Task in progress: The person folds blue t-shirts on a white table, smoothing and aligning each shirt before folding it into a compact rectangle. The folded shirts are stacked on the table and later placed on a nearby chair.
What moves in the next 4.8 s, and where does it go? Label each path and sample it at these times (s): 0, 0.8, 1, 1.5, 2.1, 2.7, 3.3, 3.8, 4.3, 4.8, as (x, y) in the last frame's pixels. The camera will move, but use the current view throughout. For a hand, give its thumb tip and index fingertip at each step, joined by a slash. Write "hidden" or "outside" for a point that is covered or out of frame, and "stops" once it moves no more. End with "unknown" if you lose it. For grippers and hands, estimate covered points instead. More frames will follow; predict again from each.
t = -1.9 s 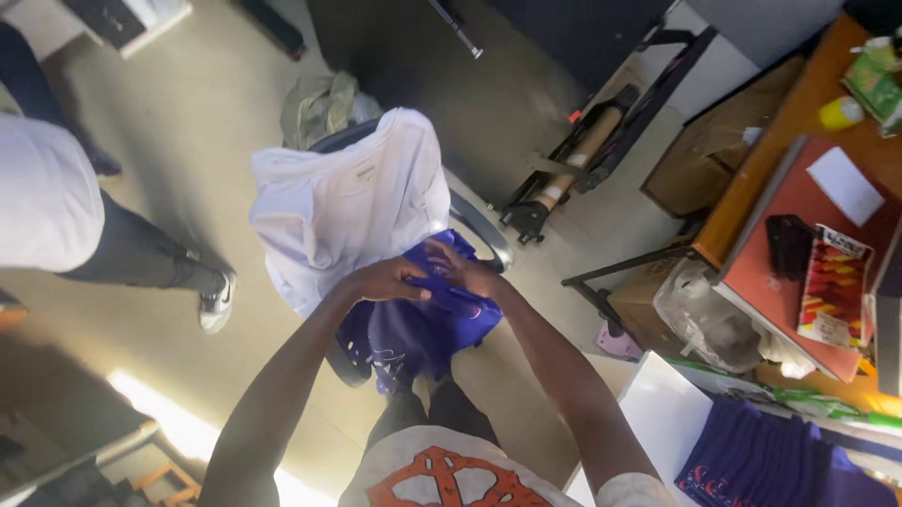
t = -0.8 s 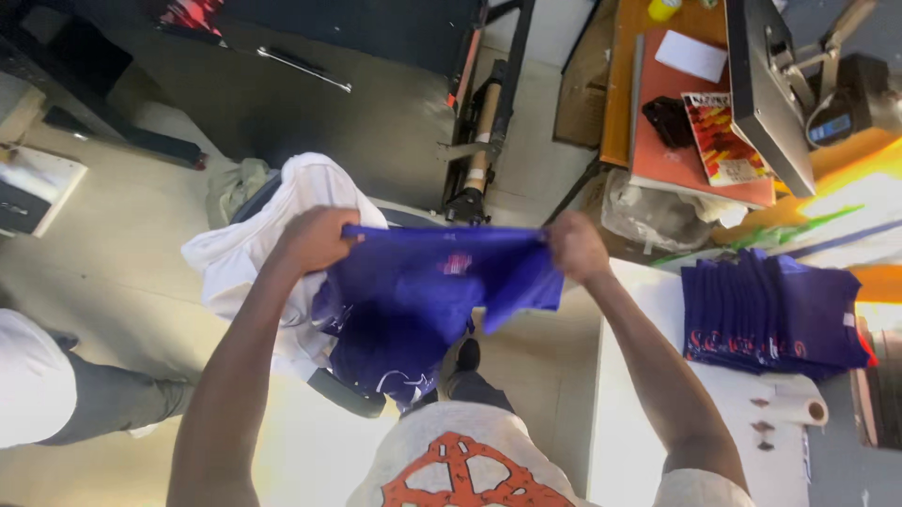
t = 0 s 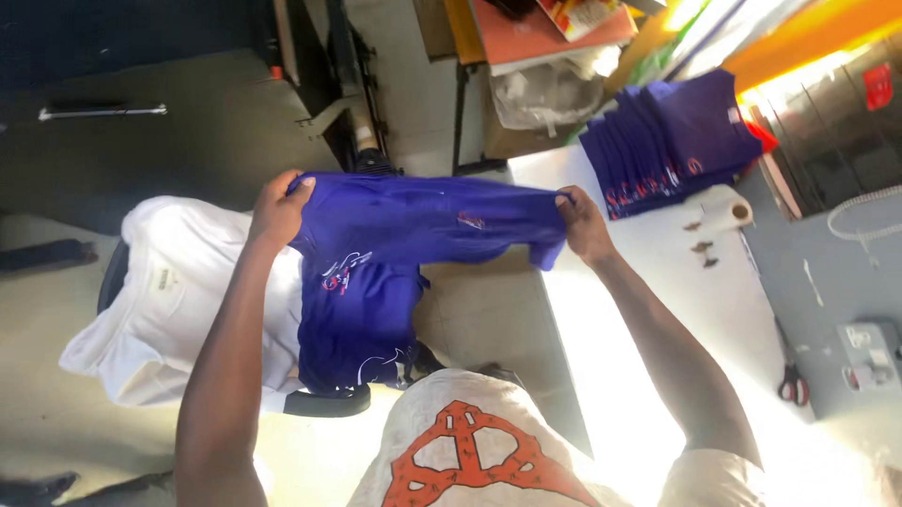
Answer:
blue printed t-shirt: (420, 225) (631, 283) (659, 278) (694, 307) (844, 433) outside (713, 381) (696, 352) (690, 351) (699, 338)
left hand: (311, 182)/(315, 182) (514, 176)/(540, 157) (556, 157)/(580, 152) (643, 184)/(651, 188) outside outside (753, 302)/(747, 299) (727, 265)/(723, 262) (736, 278)/(739, 270) (755, 250)/(752, 249)
right hand: (557, 197)/(548, 200) (788, 317)/(786, 293) (828, 340)/(823, 318) (826, 417)/(830, 429) outside outside (611, 397)/(619, 396) (597, 311)/(597, 310) (592, 315)/(591, 312) (589, 288)/(587, 281)

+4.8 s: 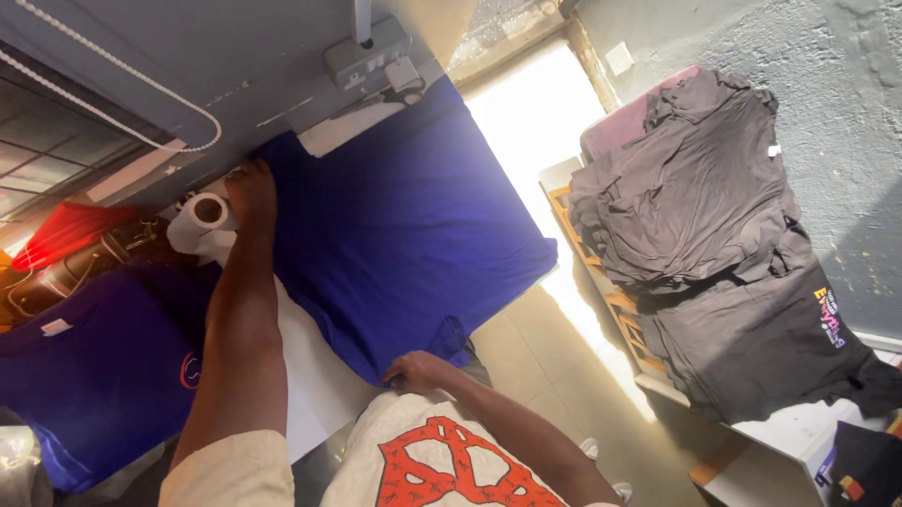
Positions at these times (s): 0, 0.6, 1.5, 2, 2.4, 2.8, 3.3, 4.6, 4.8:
blue printed t-shirt: (399, 232) (399, 238) (395, 235) (389, 243) (386, 249) (389, 254) (398, 255) (378, 237) (375, 232)
left hand: (257, 168)/(255, 170) (344, 220)/(323, 195) (342, 304)/(309, 287) (335, 304)/(302, 296) (374, 380)/(341, 410) (353, 414)/(360, 412) (384, 408)/(373, 411) (271, 335)/(280, 336) (253, 319)/(265, 325)
right hand: (391, 384)/(381, 382) (387, 355)/(382, 352) (422, 261)/(424, 222) (503, 186)/(510, 188) (539, 232)/(528, 238) (533, 243)/(539, 242) (556, 237)/(557, 221) (523, 192)/(526, 184) (512, 178)/(515, 176)

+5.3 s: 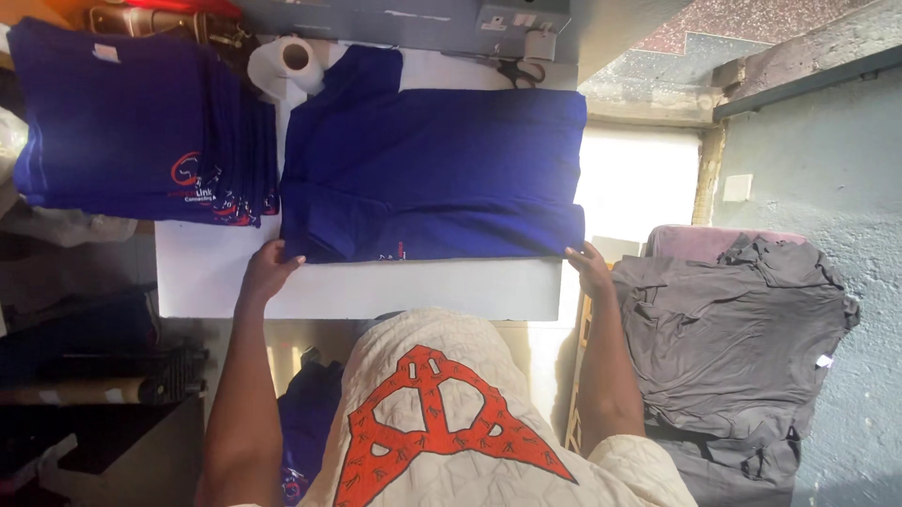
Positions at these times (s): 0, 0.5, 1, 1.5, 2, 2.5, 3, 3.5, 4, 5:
blue printed t-shirt: (431, 176) (431, 181) (433, 186) (432, 189) (431, 188) (429, 186) (429, 189) stops
left hand: (309, 260)/(294, 247) (290, 251)/(293, 257) (295, 257)/(288, 257) (303, 261)/(283, 251) (437, 261)/(433, 234) (374, 253)/(336, 236) (345, 246)/(340, 247) (316, 234)/(314, 233) (312, 255)/(304, 255) (297, 257)/(289, 254)
right hand: (558, 246)/(565, 236) (575, 246)/(580, 248) (569, 265)/(583, 265) (568, 256)/(591, 248) (425, 264)/(437, 227) (553, 231)/(573, 222) (465, 247)/(465, 242) (372, 251)/(374, 253) (381, 249)/(393, 235) (405, 212)/(406, 215)

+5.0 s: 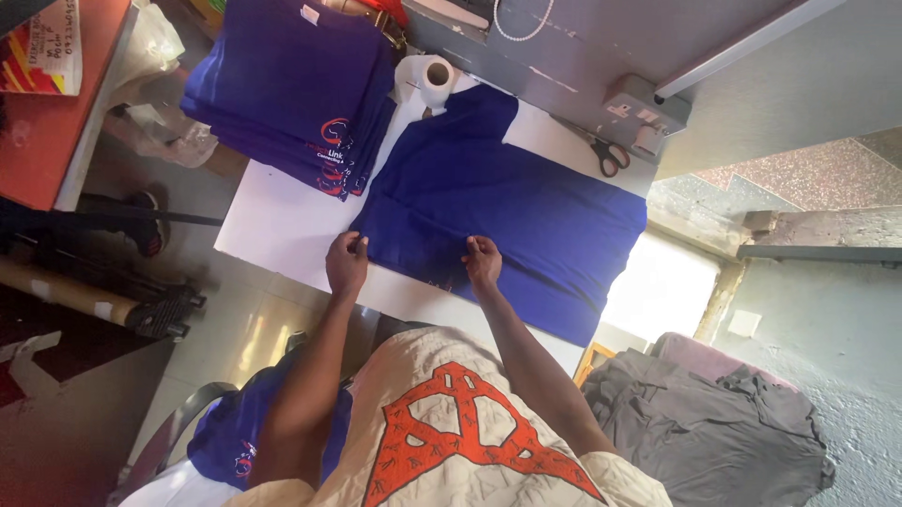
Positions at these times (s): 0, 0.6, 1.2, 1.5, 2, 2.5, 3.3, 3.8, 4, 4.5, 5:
blue printed t-shirt: (499, 228) (498, 220) (502, 224) (501, 228) (486, 255) (496, 254) (502, 253) (494, 256) (492, 252) (493, 247) (482, 264)
left hand: (365, 239)/(358, 234) (427, 243)/(420, 211) (386, 235)/(352, 220) (382, 237)/(361, 238) (356, 255)/(335, 258) (426, 172)/(412, 140) (433, 107)/(432, 125) (442, 120)/(432, 132) (437, 106)/(428, 119) (444, 116)/(438, 120) (391, 195)/(391, 196)
right hand: (470, 236)/(470, 239) (429, 256)/(445, 227) (523, 271)/(543, 254) (535, 286)/(548, 267) (537, 310)/(538, 300) (618, 254)/(624, 236) (639, 238)/(635, 235) (631, 236)/(634, 243) (626, 235)/(627, 238) (643, 255)/(647, 243) (619, 303)/(625, 301)

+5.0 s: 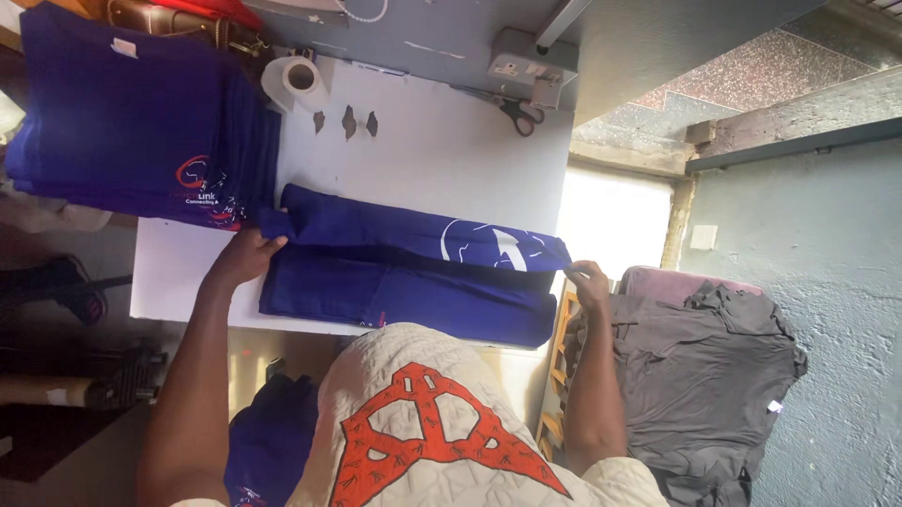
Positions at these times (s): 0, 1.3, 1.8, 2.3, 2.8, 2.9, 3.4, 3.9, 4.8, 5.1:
left hand: (290, 225)/(294, 224) (322, 202)/(316, 197) (312, 190)/(307, 191) (287, 242)/(276, 241) (269, 241)/(259, 243) (267, 237)/(260, 238) (252, 235)/(252, 237) (293, 242)/(281, 248) (298, 220)/(289, 213) (295, 224)/(287, 205)
right hand: (562, 268)/(569, 263) (569, 247)/(562, 257) (579, 246)/(581, 251) (558, 266)/(558, 274) (565, 266)/(565, 270) (566, 266)/(564, 271) (573, 271)/(573, 275) (434, 244)/(434, 237) (366, 245)/(374, 253) (372, 248)/(379, 250)

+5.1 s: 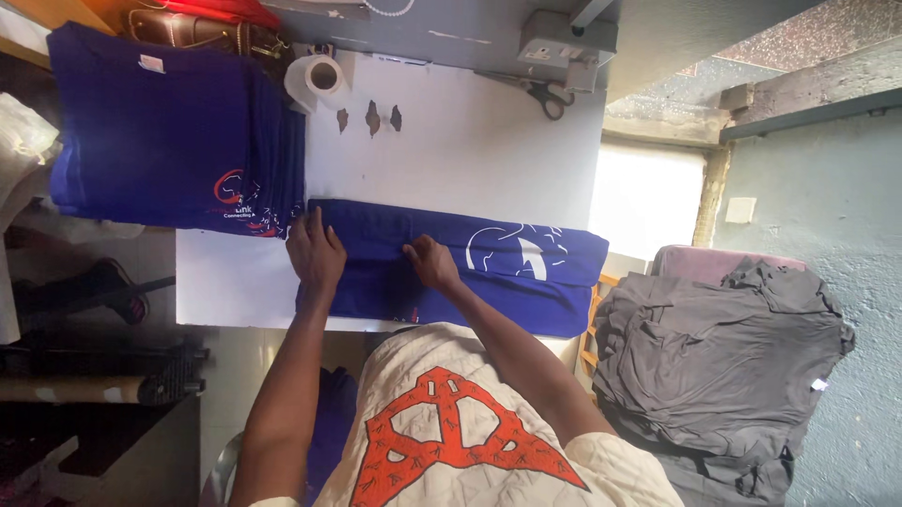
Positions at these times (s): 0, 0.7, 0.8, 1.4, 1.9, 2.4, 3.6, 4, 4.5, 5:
blue printed t-shirt: (451, 268) (453, 267) (453, 267) (452, 269) (453, 270) (455, 263) (477, 252) (464, 249) (433, 246) (425, 242)
left hand: (332, 228)/(323, 210) (402, 230)/(391, 201) (400, 229)/(381, 196) (377, 224)/(337, 192) (442, 283)/(427, 250) (437, 275)/(428, 245) (456, 271)/(450, 273) (489, 297)/(492, 283) (464, 263)/(459, 258) (449, 269)/(448, 266)
right hand: (407, 247)/(413, 248) (450, 243)/(473, 213) (472, 241)/(497, 214) (580, 239)/(594, 224) (592, 257)/(584, 262) (584, 263)/(584, 260) (610, 244)/(626, 227) (581, 241)/(600, 221) (463, 239)/(476, 212) (441, 241)/(449, 215)

